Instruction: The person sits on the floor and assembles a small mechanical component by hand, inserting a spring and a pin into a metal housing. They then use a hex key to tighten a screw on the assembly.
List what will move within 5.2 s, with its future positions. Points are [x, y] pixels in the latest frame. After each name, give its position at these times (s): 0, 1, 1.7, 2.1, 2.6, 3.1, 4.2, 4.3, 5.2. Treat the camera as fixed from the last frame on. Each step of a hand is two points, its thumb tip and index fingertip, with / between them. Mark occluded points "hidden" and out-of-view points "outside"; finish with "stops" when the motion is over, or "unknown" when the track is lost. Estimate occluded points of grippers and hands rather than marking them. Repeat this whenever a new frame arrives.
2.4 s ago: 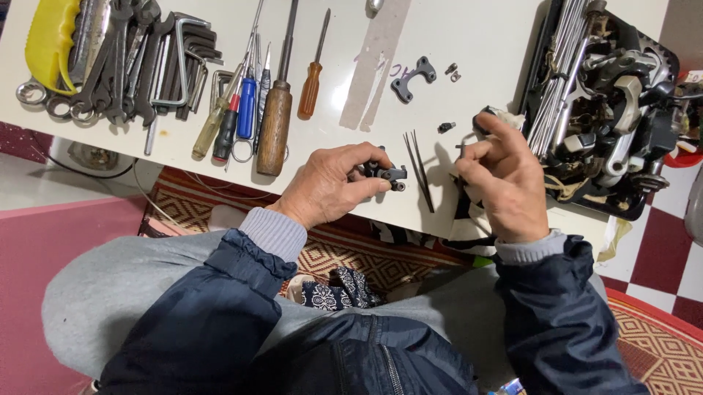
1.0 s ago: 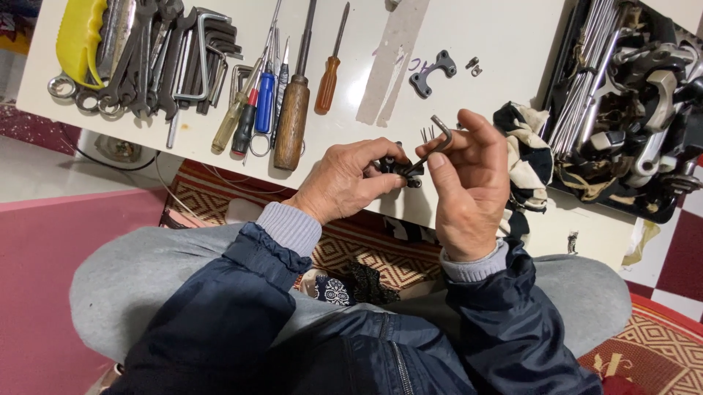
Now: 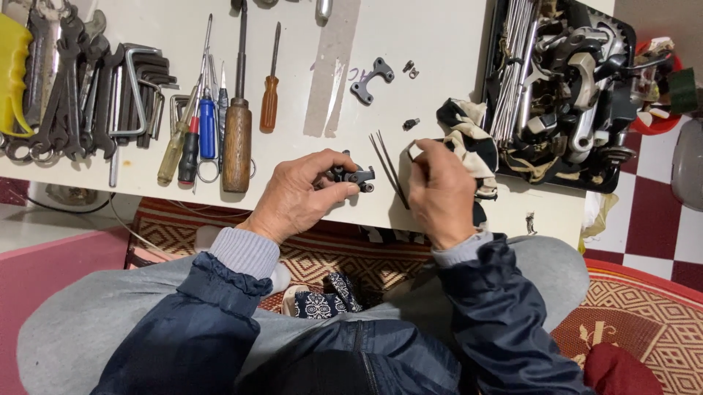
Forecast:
steel hex key: [412, 153] [395, 155] stops
dark steel hex key: hidden [438, 115] [464, 133] [438, 146] [400, 174] [381, 176] [371, 172] stops
right hand: [415, 165]/[416, 144] [448, 121]/[444, 118] [470, 116]/[474, 98] [444, 147]/[435, 128] [387, 180]/[386, 163] [364, 179]/[363, 166] [353, 178]/[358, 169] [354, 176]/[355, 167] [352, 182]/[351, 170]

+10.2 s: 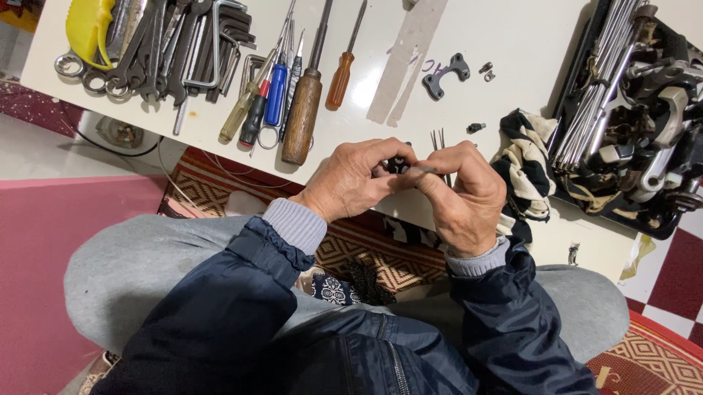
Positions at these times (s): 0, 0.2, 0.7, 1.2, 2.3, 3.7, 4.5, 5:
dark steel hex key: [431, 170] [432, 170] [438, 173] [434, 170] [449, 173] hidden hidden [426, 193]
right hand: [409, 167]/[421, 163] [408, 167]/[429, 165] [411, 169]/[417, 159] [420, 167]/[422, 161] [419, 167]/[430, 165] [461, 168]/[424, 165] [465, 168]/[427, 155] [420, 202]/[429, 161]

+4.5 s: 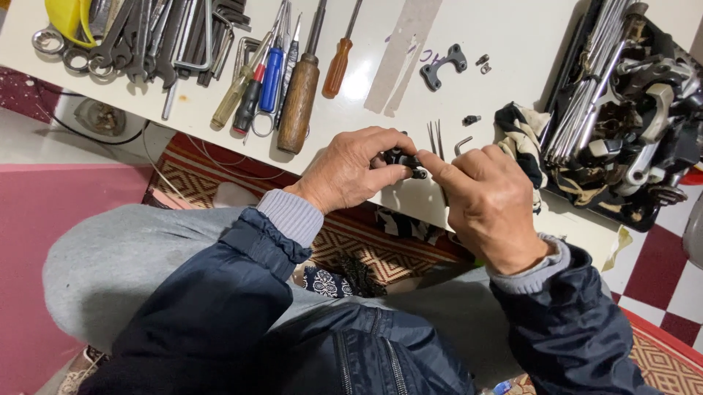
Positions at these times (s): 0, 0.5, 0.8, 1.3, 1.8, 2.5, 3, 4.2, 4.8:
dark steel hex key: hidden [424, 184] [420, 177] [404, 181] [418, 174] [436, 165] [403, 187] [438, 181] [399, 187]
left hand: [406, 172]/[412, 152] [407, 170]/[415, 151] [405, 171]/[413, 152] [404, 170]/[412, 150] [393, 171]/[400, 160] [405, 173]/[412, 153] [406, 174]/[412, 153] [406, 175]/[411, 157] [407, 176]/[416, 154]
right hand: [462, 160]/[426, 146] [418, 193]/[428, 152] [429, 202]/[416, 187] [394, 214]/[383, 207] [370, 157]/[375, 164] [465, 149]/[462, 140] [392, 218]/[378, 213] [454, 197]/[461, 193] [372, 216]/[386, 198]

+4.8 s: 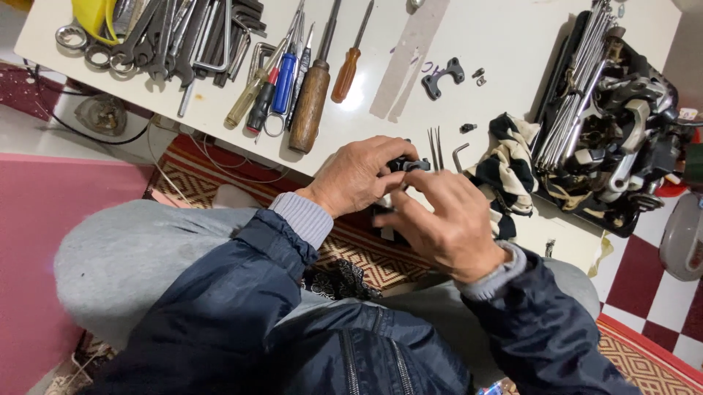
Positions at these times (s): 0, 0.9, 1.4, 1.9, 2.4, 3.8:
dark steel hex key: [404, 184] [431, 161] [444, 150] [444, 158] [446, 157] [434, 179]
left hand: [408, 177]/[417, 156] [398, 175]/[401, 171] [407, 177]/[415, 159] [408, 190]/[419, 161] [407, 184]/[416, 153] [404, 195]/[421, 156]
right hand: [378, 212]/[392, 195] [385, 105]/[399, 108] [463, 117]/[456, 107] [462, 123]/[455, 120] [467, 121]/[459, 119] [443, 177]/[448, 174]

